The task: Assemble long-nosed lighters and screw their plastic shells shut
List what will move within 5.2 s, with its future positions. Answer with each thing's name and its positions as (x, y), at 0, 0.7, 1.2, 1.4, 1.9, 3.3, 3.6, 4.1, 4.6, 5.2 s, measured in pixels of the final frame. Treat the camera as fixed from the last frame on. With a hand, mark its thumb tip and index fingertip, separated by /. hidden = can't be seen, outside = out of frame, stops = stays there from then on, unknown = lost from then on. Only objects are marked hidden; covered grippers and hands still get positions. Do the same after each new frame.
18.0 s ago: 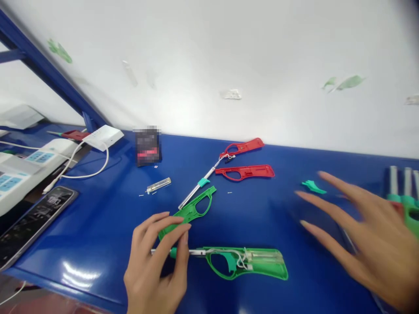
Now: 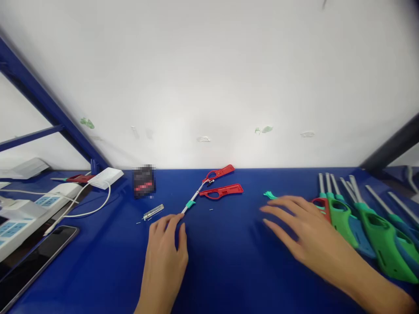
red lighter shell half, outer cover: (220, 173) (219, 173) (248, 223) (243, 225) (247, 229) stops
red lighter shell half, hollow base: (223, 191) (223, 191) (223, 191) (223, 191) (223, 191) (228, 220) (232, 264) (245, 266) (236, 255) (232, 254)
metal nozzle tube with teal collar and wires: (190, 204) (187, 210) (179, 223) (177, 221) (178, 222) (167, 221) (170, 226) (199, 250) stops
left hand: (182, 225)/(184, 217) (170, 230)/(175, 225) (161, 244)/(161, 233) (162, 246)/(158, 230) (157, 244)/(154, 234) (178, 218)/(171, 213) (181, 221)/(178, 218) (207, 252)/(208, 238) (202, 250)/(208, 246) (197, 249)/(204, 246)
right hand: (268, 220)/(259, 209) (220, 180)/(217, 172) (266, 221)/(243, 220) (256, 239)/(246, 221) (250, 196)/(250, 188) (233, 225)/(228, 213) (238, 257)/(228, 255) (251, 235)/(260, 237) (245, 245)/(240, 235) (246, 249)/(239, 238)

